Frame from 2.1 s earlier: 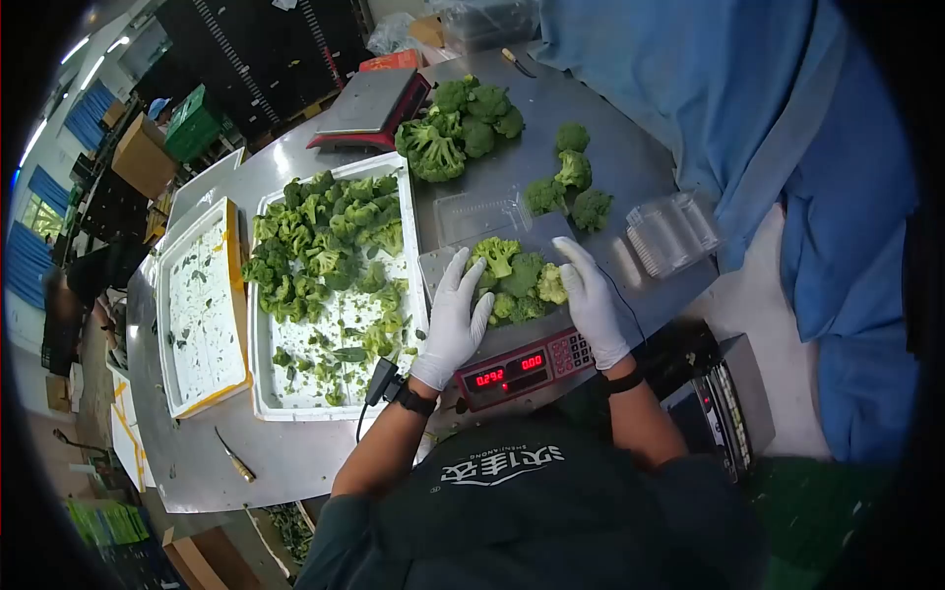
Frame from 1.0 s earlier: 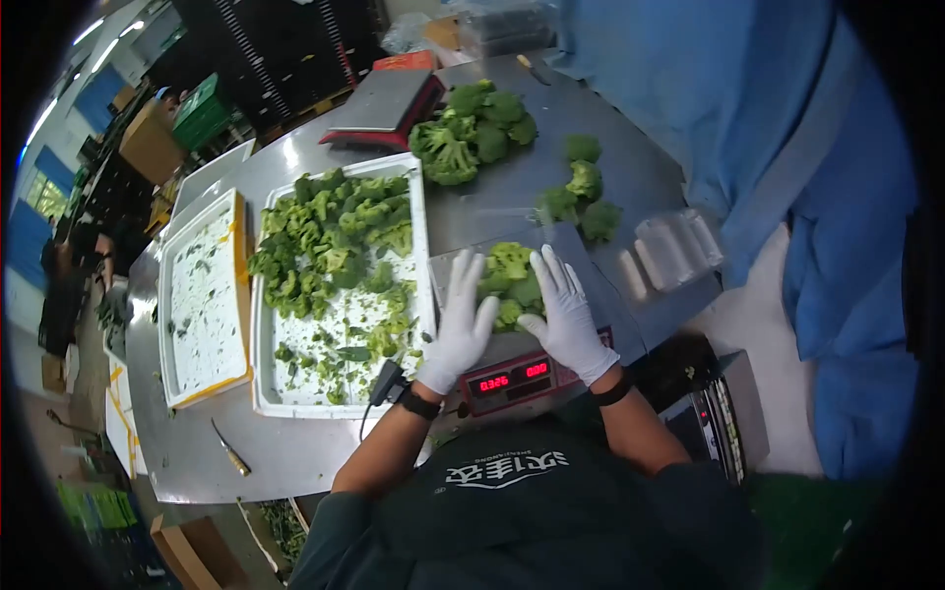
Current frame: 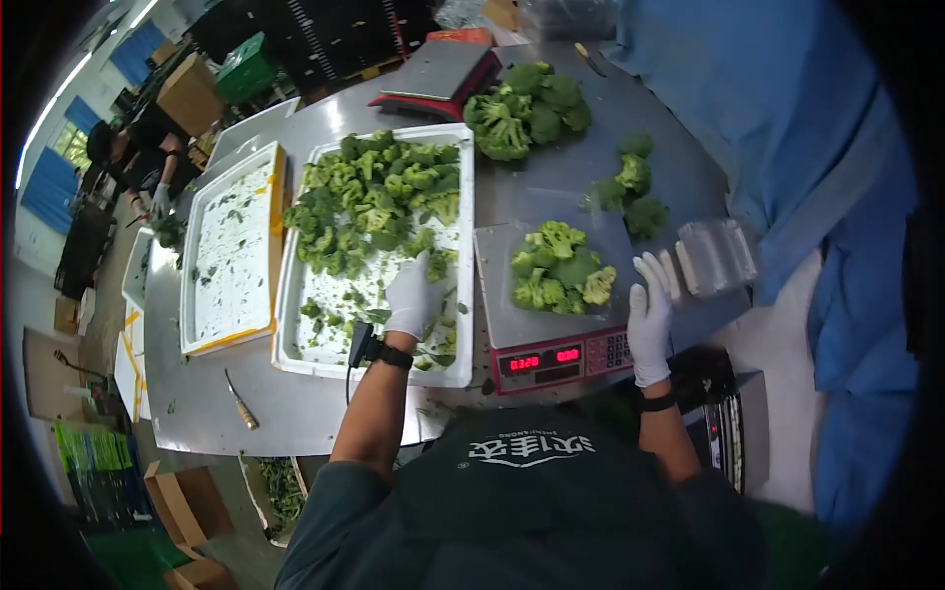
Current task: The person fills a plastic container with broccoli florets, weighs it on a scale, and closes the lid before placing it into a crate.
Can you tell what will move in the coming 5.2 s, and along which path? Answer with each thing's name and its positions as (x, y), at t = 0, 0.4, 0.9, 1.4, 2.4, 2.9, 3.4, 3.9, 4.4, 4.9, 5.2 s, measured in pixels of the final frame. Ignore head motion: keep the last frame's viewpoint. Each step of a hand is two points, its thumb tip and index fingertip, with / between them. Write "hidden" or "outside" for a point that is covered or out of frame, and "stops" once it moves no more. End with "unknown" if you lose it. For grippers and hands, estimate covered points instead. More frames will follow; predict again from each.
left hand: (440, 280)/(425, 253) (401, 265)/(392, 256) (400, 263)/(392, 249) (522, 290)/(507, 316) (507, 300)/(502, 299) (513, 303)/(505, 300) (530, 304)/(497, 255) (550, 298)/(532, 243) (498, 272)/(495, 271) (508, 290)/(503, 288) (512, 299)/(509, 295)
right hand: (632, 284)/(638, 263) (632, 286)/(638, 267) (626, 281)/(629, 263) (586, 209)/(595, 191) (624, 289)/(609, 277) (608, 280)/(608, 262) (607, 288)/(603, 286) (603, 294)/(600, 292) (603, 297)/(602, 289) (607, 295)/(603, 275) (603, 289)/(596, 269)

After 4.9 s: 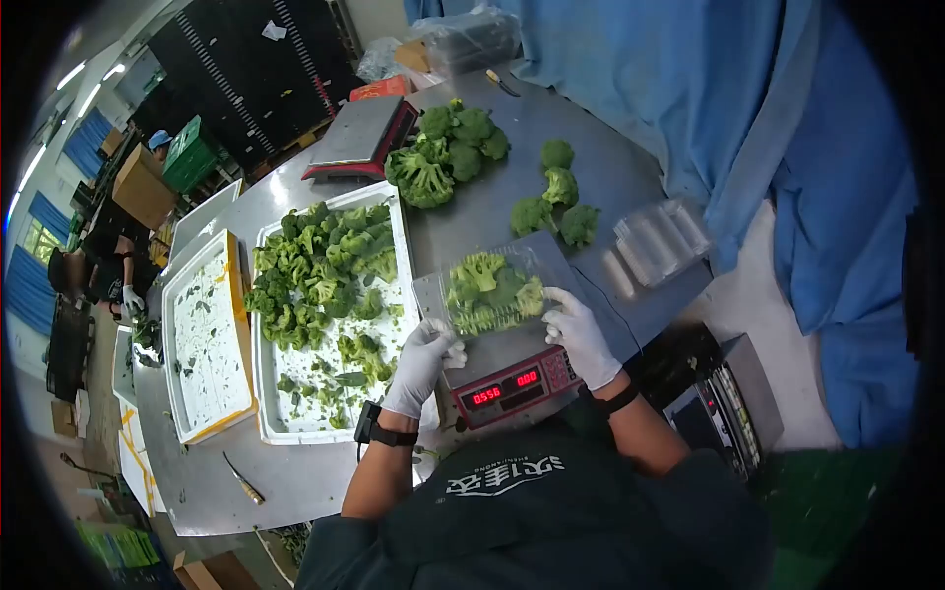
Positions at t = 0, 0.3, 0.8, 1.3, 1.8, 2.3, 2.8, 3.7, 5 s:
left hand: (450, 332)/(446, 331) (456, 340)/(453, 336) (431, 318)/(407, 301) (501, 290)/(478, 244) (495, 288)/(477, 249) (503, 322)/(484, 252) (507, 324)/(486, 253) (490, 332)/(473, 290) (448, 336)/(449, 337)
right hand: (546, 314)/(539, 296) (541, 309)/(532, 292) (543, 301)/(539, 301) (539, 302)/(544, 263) (537, 315)/(530, 286) (526, 310)/(523, 285) (535, 310)/(533, 322) (536, 304)/(533, 319) (540, 302)/(536, 319)

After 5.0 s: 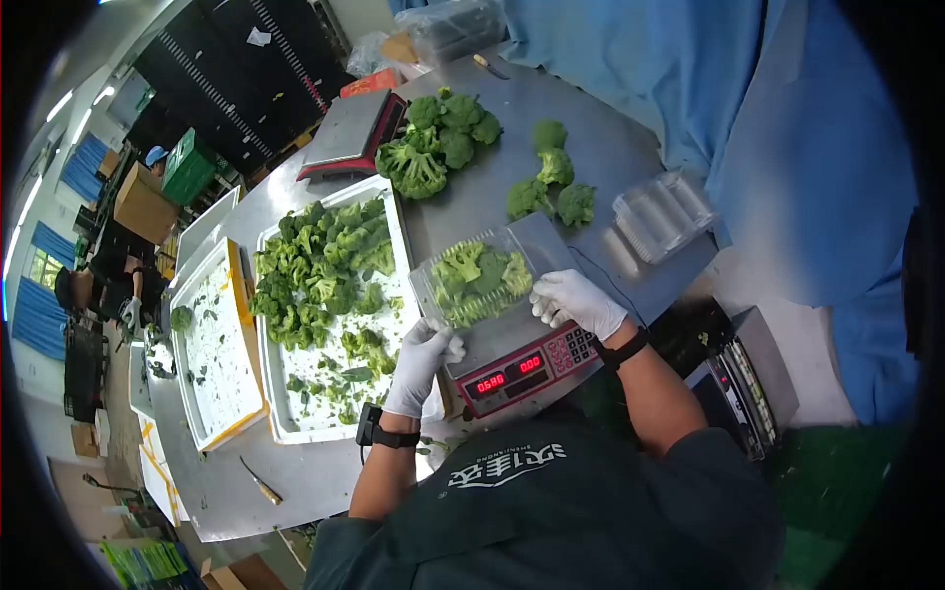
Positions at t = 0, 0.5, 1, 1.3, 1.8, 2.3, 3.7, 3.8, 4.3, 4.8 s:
clear plastic clamshell container: (478, 282) (484, 283) (482, 283) (479, 281) (484, 285) (569, 422) (687, 526) (701, 539) (701, 539) hidden
left hand: (446, 326)/(447, 327) (459, 332)/(475, 343) (457, 333)/(468, 345) (452, 328)/(460, 337) (410, 300)/(415, 303) (539, 415)/(557, 365) (632, 517)/(630, 512) (624, 527)/(628, 521) (565, 487)/(573, 477) (425, 419)/(438, 401)
right hand: (537, 286)/(534, 303) (540, 287)/(554, 292) (539, 284)/(540, 300) (539, 283)/(539, 300) (540, 286)/(546, 301) (649, 384)/(637, 405) (677, 522)/(677, 525) (687, 538)/(687, 534) (709, 500)/(710, 492) (661, 236)/(658, 229)

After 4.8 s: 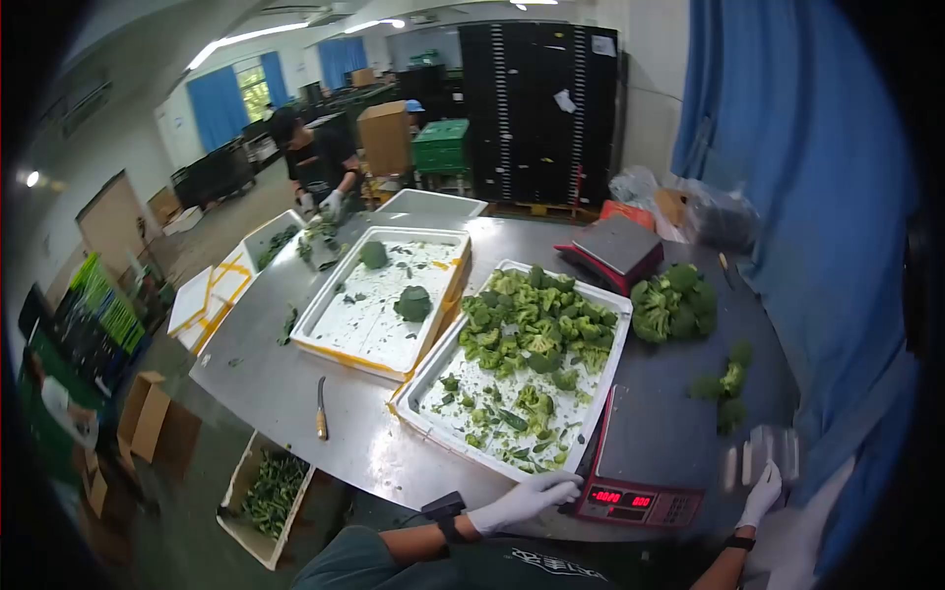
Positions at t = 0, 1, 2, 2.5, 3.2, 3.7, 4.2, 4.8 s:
clear plastic clamshell container: (771, 454) (772, 458) (681, 422) (668, 438) stops
handful of broccoli florets: hidden hidden hidden (586, 310) (572, 311) (540, 312) (563, 317) (556, 313)
left hand: (571, 486)/(582, 482) (544, 447)/(548, 441) (529, 405)/(524, 391) (587, 361)/(612, 320) (576, 330)/(584, 324) (548, 323)/(551, 303) (567, 341)/(573, 322) (565, 329)/(574, 309)
right hand: (770, 465)/(769, 461) (771, 447)/(770, 455) (670, 459)/(673, 453) (649, 475)/(653, 469) (649, 474)/(654, 469) (651, 470)/(655, 465) stops

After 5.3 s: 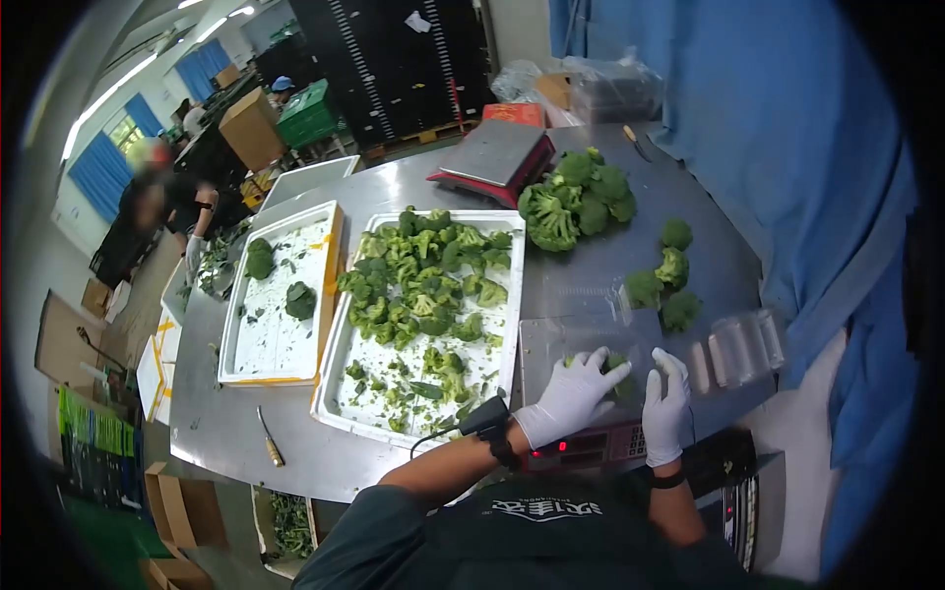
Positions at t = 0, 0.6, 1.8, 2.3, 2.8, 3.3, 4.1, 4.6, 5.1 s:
handful of broccoli florets: (605, 372) (583, 379) (600, 395) stops
handful of broccoli florets: (467, 248) (452, 238) (601, 353) (646, 352) (604, 359) (577, 367) (569, 368) (570, 369) (580, 377)
broccoli floret: hidden hidden hidden hidden hidden hidden hidden (404, 288) (443, 299)
left hand: (606, 403)/(626, 362) (478, 242)/(458, 234) (579, 366)/(587, 327) (578, 393)/(583, 362) (570, 373)/(579, 341) (563, 338)/(557, 312) (450, 302)/(431, 272) (416, 293)/(406, 273) (448, 309)/(436, 278)
right hand: (650, 375)/(653, 358) (597, 397)/(598, 382) (609, 381)/(628, 329) (629, 360)/(651, 323) (603, 380)/(608, 357) (589, 379)/(594, 359) (578, 380)/(582, 343) (580, 378)/(582, 342) (635, 358)/(646, 332)

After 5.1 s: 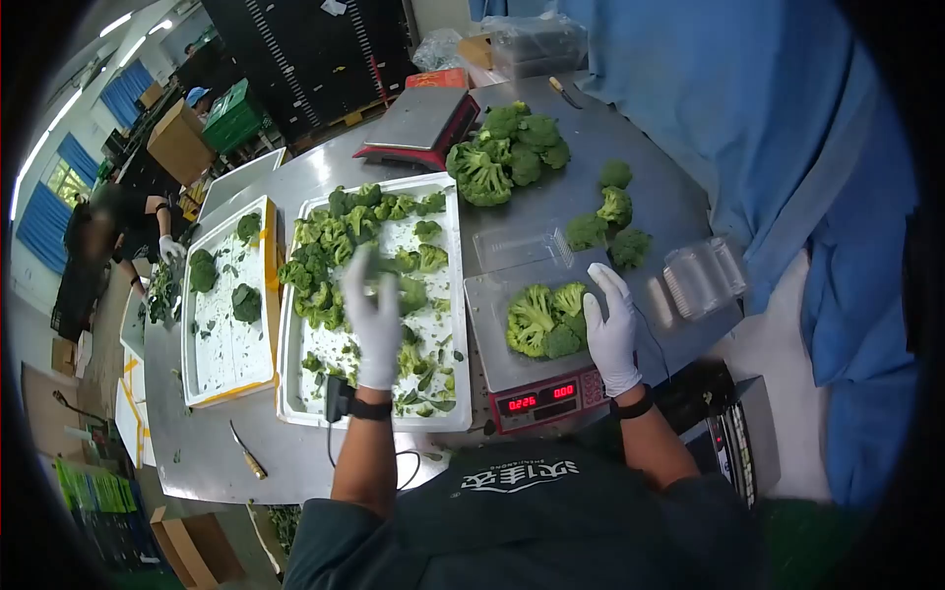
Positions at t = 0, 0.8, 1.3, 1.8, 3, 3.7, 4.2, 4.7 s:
broccoli floret: (378, 268) (567, 306) (571, 301) (569, 298) (590, 308) (581, 322) (583, 320) hidden
left hand: (385, 279)/(368, 248) (510, 349)/(505, 316) (521, 356)/(517, 327) (509, 336)/(509, 314) (587, 337)/(602, 292) (528, 336)/(529, 286) (518, 319)/(504, 275) (511, 307)/(504, 270)
right hand: (588, 298)/(594, 269) (562, 326)/(564, 312) (570, 306)/(567, 300) (573, 307)/(569, 299) (594, 326)/(598, 307) (601, 328)/(586, 306) (597, 310)/(604, 273) (559, 330)/(568, 280)

